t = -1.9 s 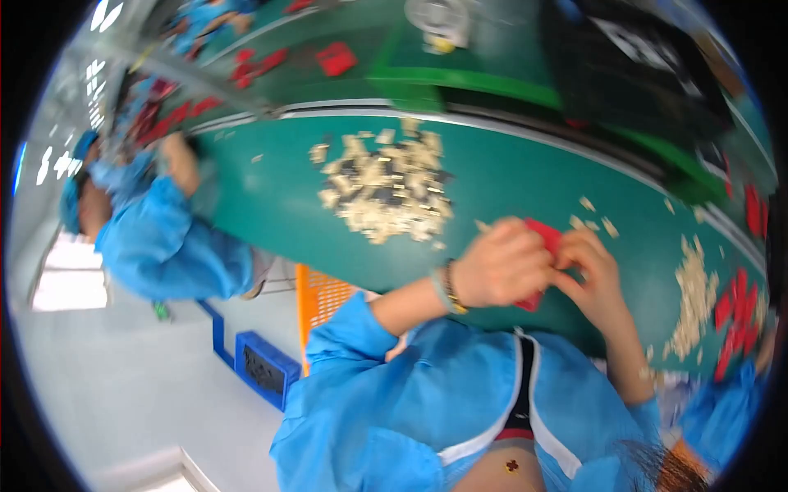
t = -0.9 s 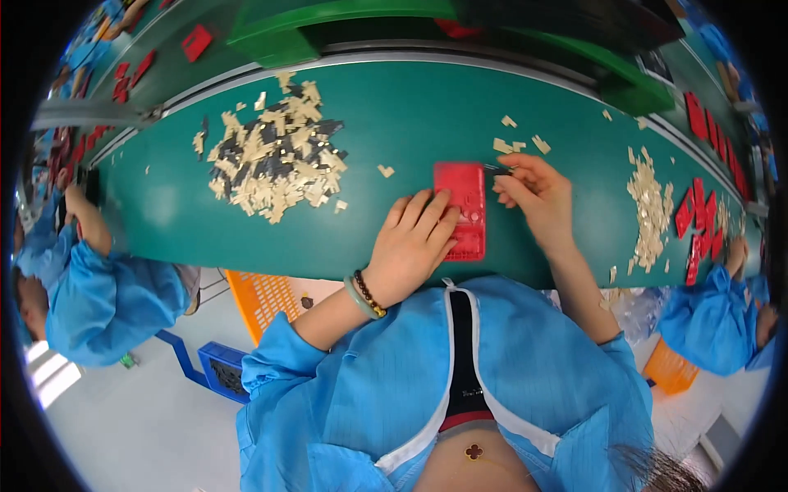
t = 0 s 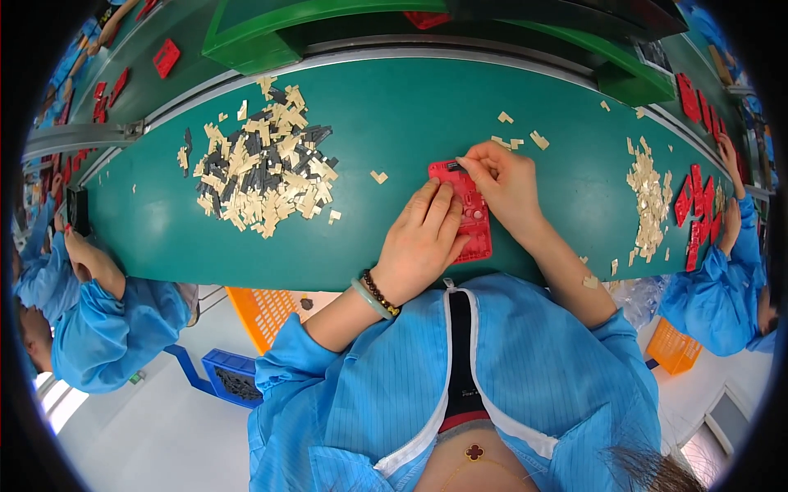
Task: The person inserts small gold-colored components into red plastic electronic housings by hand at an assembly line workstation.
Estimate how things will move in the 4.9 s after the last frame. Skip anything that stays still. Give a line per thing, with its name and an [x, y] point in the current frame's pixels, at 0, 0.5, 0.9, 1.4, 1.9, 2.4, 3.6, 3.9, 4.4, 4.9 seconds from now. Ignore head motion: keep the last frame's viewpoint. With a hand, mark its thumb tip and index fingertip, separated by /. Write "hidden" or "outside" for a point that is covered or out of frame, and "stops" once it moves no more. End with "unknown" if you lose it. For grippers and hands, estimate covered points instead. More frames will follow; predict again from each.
red plastic housing: [462, 210] [467, 211] [471, 212] [504, 211] [503, 220] hidden [126, 87] stops
small black adhesive strip: hidden hidden hidden hidden hidden hidden [419, 167] [425, 177] [449, 223] [484, 281]
right hand: [459, 162]/[467, 162] [458, 162]/[466, 162] [460, 166]/[466, 161] [477, 232]/[479, 213] [466, 271]/[462, 250] [473, 51]/[478, 45] [424, 181]/[426, 160] [445, 191]/[446, 177] [494, 185]/[496, 177] [512, 171]/[513, 160]

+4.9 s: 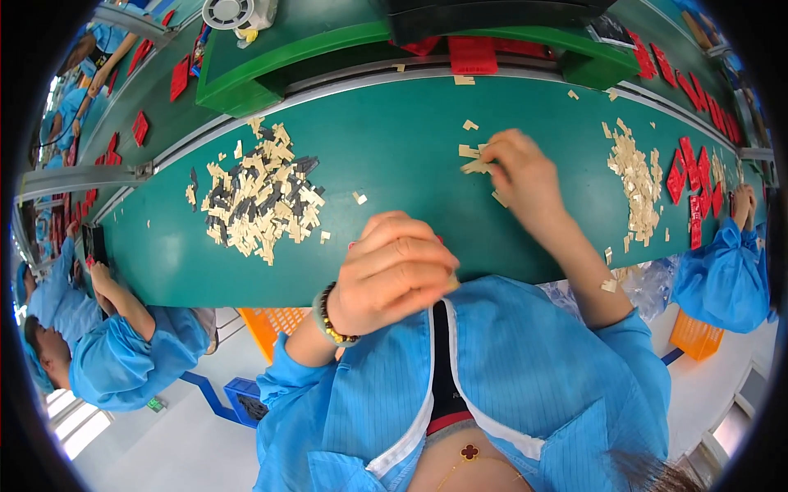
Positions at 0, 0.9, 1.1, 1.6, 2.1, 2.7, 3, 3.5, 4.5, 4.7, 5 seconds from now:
red plastic housing: [405, 262] [405, 262] [405, 262] [405, 262] [426, 234] [430, 232] [427, 232] [430, 230] [409, 221] [276, 208] [112, 144]
red plastic housing: [473, 55] [473, 55] [473, 55] [473, 55] [473, 55] [473, 55] [473, 55] [473, 55] [473, 55] [473, 55] [365, 64]
small black adhesive strip: [452, 279] [440, 235] [411, 208] [413, 232] [436, 191] [412, 193] [411, 193] [413, 189] [412, 180] hidden hidden
left hand: [443, 274]/[442, 270] [417, 253]/[425, 235] [405, 230]/[408, 211] [416, 271]/[391, 225] [439, 264]/[435, 238] [440, 255]/[423, 218] [440, 256]/[423, 219] [437, 252]/[424, 215] [423, 269]/[417, 216] [297, 246]/[295, 213] [191, 133]/[185, 118]
right hand: [480, 175]/[479, 164] [443, 247]/[452, 229] [474, 240]/[475, 223] [436, 232]/[433, 221] [447, 186]/[448, 188] [424, 188]/[427, 190] [424, 189]/[427, 190] [427, 198]/[429, 189] [436, 280]/[430, 260] [373, 270]/[341, 242] [408, 116]/[369, 93]

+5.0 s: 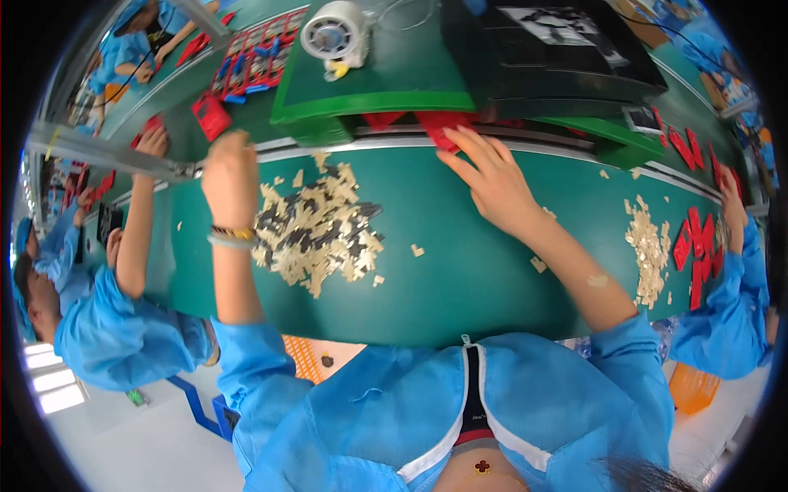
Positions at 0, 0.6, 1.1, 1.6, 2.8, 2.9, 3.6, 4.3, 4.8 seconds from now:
red plastic housing: [446, 129] [512, 193] [553, 243] [522, 258] [471, 276] stops
red plastic housing: [383, 121] [414, 171] [444, 257] [179, 139] stops
small black adhesive strip: hidden hidden hidden hidden [459, 242] [458, 242] [491, 307] [469, 251] [455, 218]
left hand: [254, 150]/[250, 133] [437, 222]/[453, 193] [450, 283]/[461, 252] [260, 173]/[259, 153] [446, 255]/[448, 245] [445, 254]/[446, 246] [483, 314]/[486, 307] [462, 254]/[475, 238] [298, 225]/[258, 211]
right hand: [466, 181]/[439, 154] [527, 234]/[525, 218] [560, 281]/[564, 268] [526, 302]/[522, 292] [465, 249]/[468, 235] [466, 249]/[469, 235] [499, 253]/[494, 250] [514, 278]/[516, 267] [463, 217]/[469, 214]

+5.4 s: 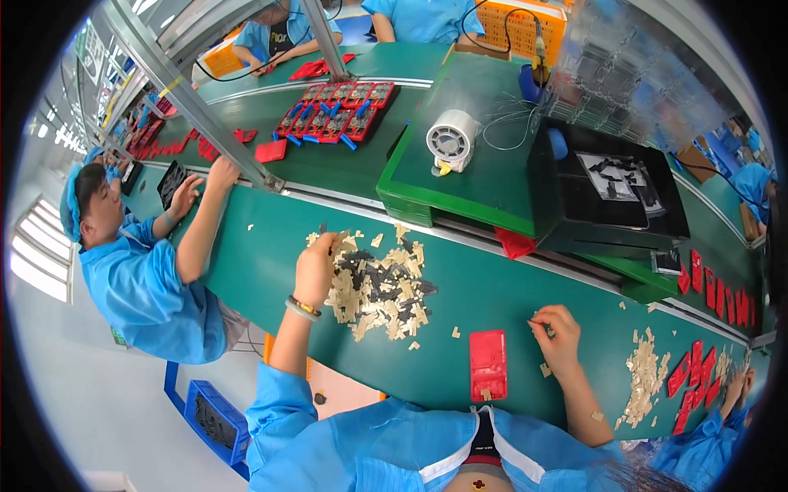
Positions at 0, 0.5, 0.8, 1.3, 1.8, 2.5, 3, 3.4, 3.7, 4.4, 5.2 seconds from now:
small black adhesive strip: [529, 321] [581, 323] [580, 319] [577, 311] [573, 303] [570, 305] [524, 329] [506, 354] [508, 336] [490, 327] [497, 327]
handful of gold and black strips: [335, 244] [409, 79] [445, 68] [474, 77] [474, 77] [474, 77] [474, 77] [474, 77] hidden hidden hidden
left hand: [331, 246]/[334, 233] [406, 77]/[412, 79] [444, 64]/[444, 70] [451, 44]/[453, 53] [442, 345]/[460, 313] [462, 214]/[469, 180] [515, 333]/[517, 323] [497, 359]/[499, 345] [479, 379]/[488, 356] [488, 372]/[492, 344] [486, 343]/[495, 330]
right hand: [532, 324]/[539, 322] [584, 330]/[587, 332] [575, 338]/[578, 339] [572, 334]/[575, 335] [577, 309]/[576, 306] [573, 314]/[574, 312] [532, 340]/[530, 329] [512, 357]/[518, 351] [519, 335]/[518, 337] [498, 327]/[499, 328] [509, 371]/[510, 355]

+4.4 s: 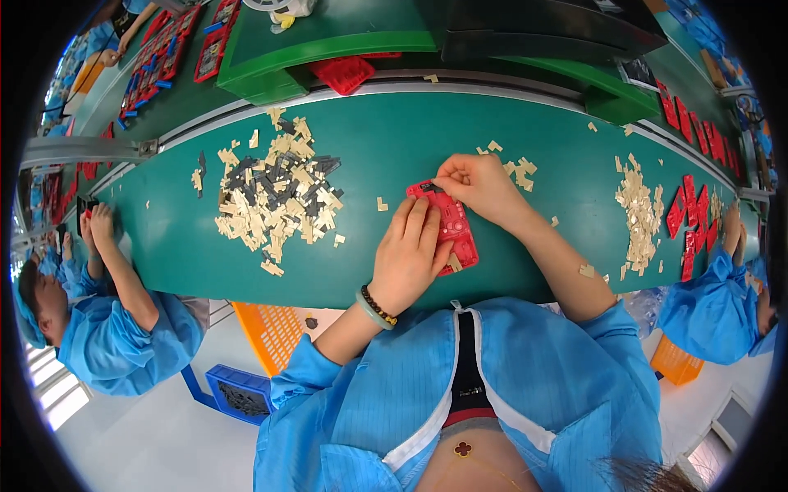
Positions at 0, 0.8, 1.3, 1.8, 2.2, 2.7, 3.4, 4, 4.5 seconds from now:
red plastic housing: [445, 228] [445, 226] [444, 229] [444, 220] [444, 232] [451, 220] [430, 246] [163, 111] [153, 123]
left hand: [445, 241]/[437, 206] [429, 207]/[434, 188] [437, 204]/[441, 179] [435, 179]/[432, 175] [447, 191]/[442, 188] [447, 201]/[456, 174] [438, 282]/[451, 239] [188, 132]/[170, 111] [254, 146]/[253, 140]
right hand: [438, 183]/[441, 183] [470, 235]/[465, 215] [453, 268]/[453, 263] [455, 259]/[455, 253] [448, 271]/[445, 265] [453, 257]/[453, 251] [610, 194]/[608, 177] [401, 67]/[388, 48] [461, 228]/[444, 214]

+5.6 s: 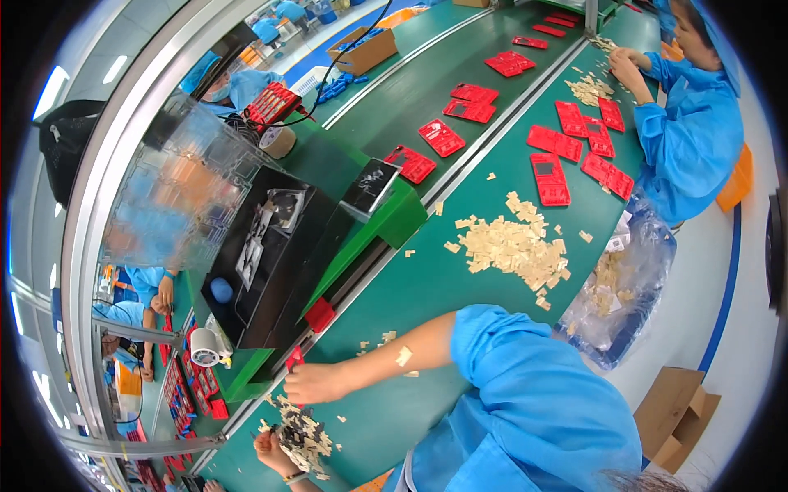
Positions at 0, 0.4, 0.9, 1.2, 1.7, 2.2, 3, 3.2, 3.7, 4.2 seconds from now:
red plastic housing: [297, 369] [362, 390] [359, 392] [359, 392] [359, 392] [359, 392] [359, 392] [359, 392] [360, 392] [395, 393]
small black adhesive strip: hidden hidden hidden hidden [319, 410] [365, 424] [360, 411] [355, 401] [351, 384] [367, 374]
left hand: [273, 434]/[267, 434] [268, 427]/[267, 426] [321, 428]/[315, 431] [335, 432]/[327, 433] [330, 416]/[336, 410] [364, 426]/[360, 425] [368, 415]/[360, 415] [361, 406]/[350, 404] [361, 409]/[333, 395] [407, 401]/[380, 388]
right hand: [305, 398]/[302, 393] [391, 407]/[377, 402] [336, 438]/[329, 432] [350, 434]/[344, 424] [323, 414]/[320, 411] [371, 422]/[362, 419] [373, 419]/[369, 408] [400, 383]/[397, 376] [356, 382]/[357, 377] [367, 369]/[374, 368]

